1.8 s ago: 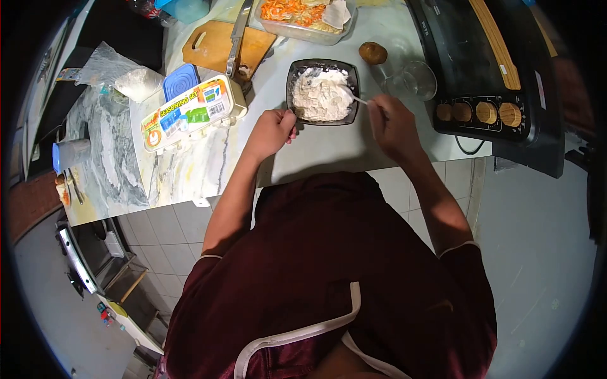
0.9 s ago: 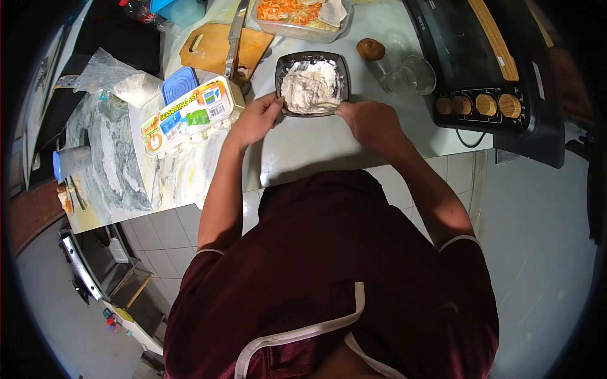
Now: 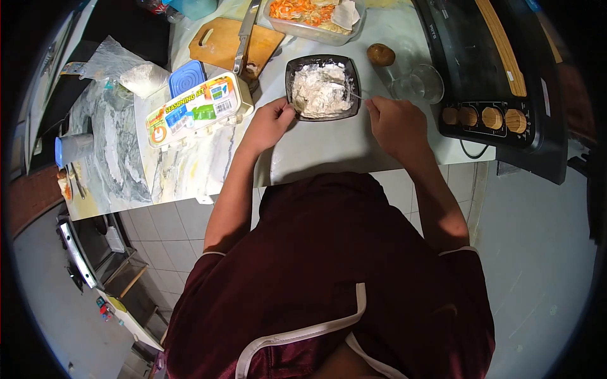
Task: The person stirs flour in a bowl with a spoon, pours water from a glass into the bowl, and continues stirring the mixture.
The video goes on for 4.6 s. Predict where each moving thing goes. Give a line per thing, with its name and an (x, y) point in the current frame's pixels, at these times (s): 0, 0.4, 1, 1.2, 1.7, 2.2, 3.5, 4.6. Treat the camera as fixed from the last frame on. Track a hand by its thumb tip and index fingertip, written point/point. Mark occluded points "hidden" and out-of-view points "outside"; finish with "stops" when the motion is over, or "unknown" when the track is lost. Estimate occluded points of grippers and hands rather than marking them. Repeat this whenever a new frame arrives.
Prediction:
square black bowl: (322, 88) (325, 93) (329, 100) (331, 102) (331, 100) (332, 102) (331, 100) (337, 95)
metal spoon: (360, 97) (355, 99) (348, 107) (364, 94) (353, 101) (353, 112) (366, 93) (371, 96)
left hand: (290, 105)/(287, 115) (291, 107)/(287, 117) (295, 108)/(288, 112) (294, 107)/(288, 111) (295, 103)/(289, 109) (296, 106)/(290, 112) (301, 114)/(297, 120) (313, 114)/(313, 120)
right hand: (368, 101)/(376, 110) (364, 105)/(369, 108) (367, 118)/(366, 119) (376, 107)/(376, 108) (365, 113)/(364, 113) (369, 118)/(355, 109) (379, 114)/(374, 100) (377, 121)/(377, 99)

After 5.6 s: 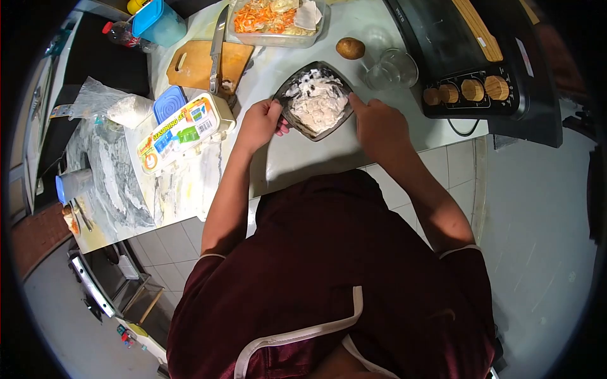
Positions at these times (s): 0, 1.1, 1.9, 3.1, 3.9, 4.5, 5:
square black bowl: (316, 100) (309, 93) (308, 93) (308, 93) (308, 95) (293, 110) (292, 115)
metal spoon: (349, 95) (347, 106) (347, 106) (347, 106) (347, 106) (347, 106) (322, 109)
clear drinking glass: (394, 70) (394, 70) (390, 58) (354, 59) (393, 63) (386, 59) (386, 59)
left hand: (279, 98)/(283, 113) (272, 102)/(281, 116) (266, 109)/(269, 125) (265, 123)/(260, 125) (269, 106)/(264, 112) (274, 140)/(270, 146) (257, 124)/(260, 141)
right hand: (362, 113)/(354, 97) (367, 98)/(373, 99) (366, 68)/(394, 41) (345, 71)/(356, 34) (368, 72)/(395, 49) (381, 105)/(406, 79) (329, 105)/(334, 97)

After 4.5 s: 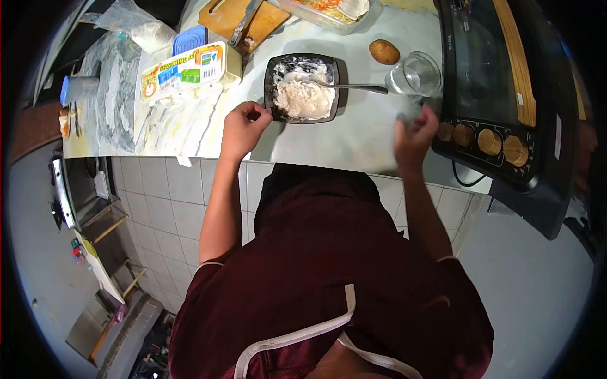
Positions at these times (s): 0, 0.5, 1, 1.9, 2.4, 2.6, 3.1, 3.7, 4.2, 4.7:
square black bowl: (302, 88) (298, 92) (300, 88) (298, 83) (299, 79) (299, 77) (299, 77) (302, 72) (304, 69) (303, 67)
metal spoon: (343, 86) (324, 95) (296, 109) (314, 99) (299, 96) (302, 91) (306, 81) (312, 72) (306, 75) (310, 90)
left hand: (269, 110)/(264, 114) (259, 88)/(256, 106) (265, 97)/(264, 112) (261, 85)/(262, 105) (257, 86)/(255, 100) (259, 86)/(256, 102) (259, 80)/(255, 92) (268, 90)/(262, 99) (273, 89)/(268, 104) (273, 86)/(270, 103)
right hand: (391, 118)/(427, 104) (337, 96)/(345, 90) (326, 128)/(322, 111) (330, 117)/(329, 99) (321, 119)/(316, 99) (325, 111)/(322, 91) (326, 101)/(323, 82) (329, 104)/(327, 81) (323, 100)/(322, 82) (331, 109)/(328, 91)

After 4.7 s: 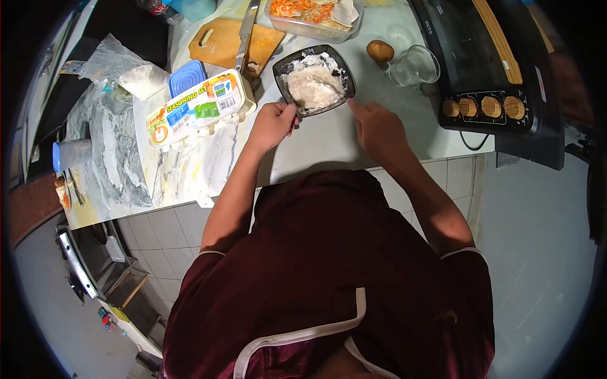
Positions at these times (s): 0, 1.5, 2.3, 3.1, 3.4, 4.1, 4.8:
metal spoon: (347, 99) (351, 93) (336, 94) (346, 88) (350, 90) (348, 95) (337, 103)
right hand: (361, 114)/(352, 98) (365, 100)/(362, 103) (354, 99)/(347, 101) (366, 100)/(363, 97) (365, 105)/(358, 90) (359, 107)/(352, 95) (351, 110)/(351, 112)

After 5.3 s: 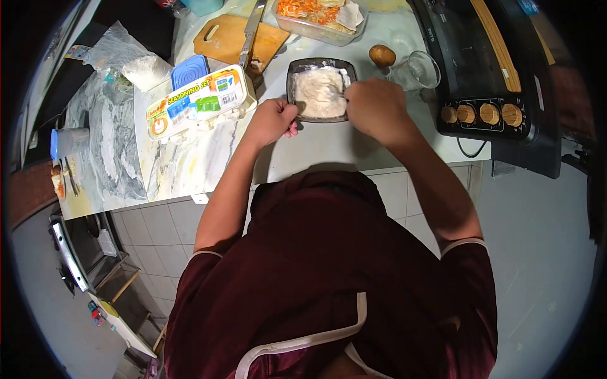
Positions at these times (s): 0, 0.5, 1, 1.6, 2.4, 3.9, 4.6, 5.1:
metal spoon: (345, 97) (351, 94) (353, 99) (353, 98) (360, 93) (354, 92) (347, 90) (344, 95)
right hand: (361, 104)/(360, 105) (367, 100)/(366, 102) (368, 111)/(358, 96) (368, 117)/(357, 99) (373, 111)/(364, 96) (366, 106)/(358, 97) (360, 102)/(354, 97) (356, 102)/(352, 103)

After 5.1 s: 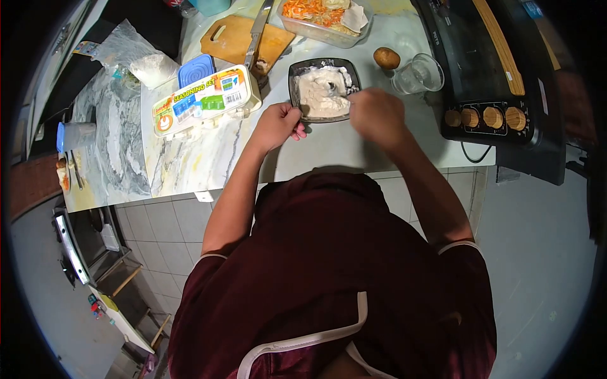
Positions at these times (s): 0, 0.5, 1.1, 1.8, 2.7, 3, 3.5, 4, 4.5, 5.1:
square black bowl: (324, 90) (323, 88) (322, 90) (328, 94) (329, 93) (326, 94) (329, 92) (333, 93) (337, 95) (337, 88)
metal spoon: (347, 97) (339, 101) (351, 85) (340, 108) (344, 104) (336, 110) (343, 108) (353, 106) (363, 100) (362, 105)
left hand: (298, 108)/(300, 121) (300, 108)/(302, 120) (293, 87)/(290, 115) (304, 111)/(299, 129) (300, 114)/(295, 134) (301, 106)/(299, 126) (305, 107)/(304, 129) (297, 105)/(293, 128) (306, 108)/(301, 125) (297, 84)/(294, 105)
right hand: (359, 103)/(355, 104) (352, 107)/(351, 109) (364, 94)/(359, 94) (354, 114)/(350, 118) (355, 112)/(354, 115) (345, 119)/(343, 122) (357, 112)/(354, 114) (364, 116)/(361, 117) (372, 109)/(371, 114) (369, 115)/(368, 115)

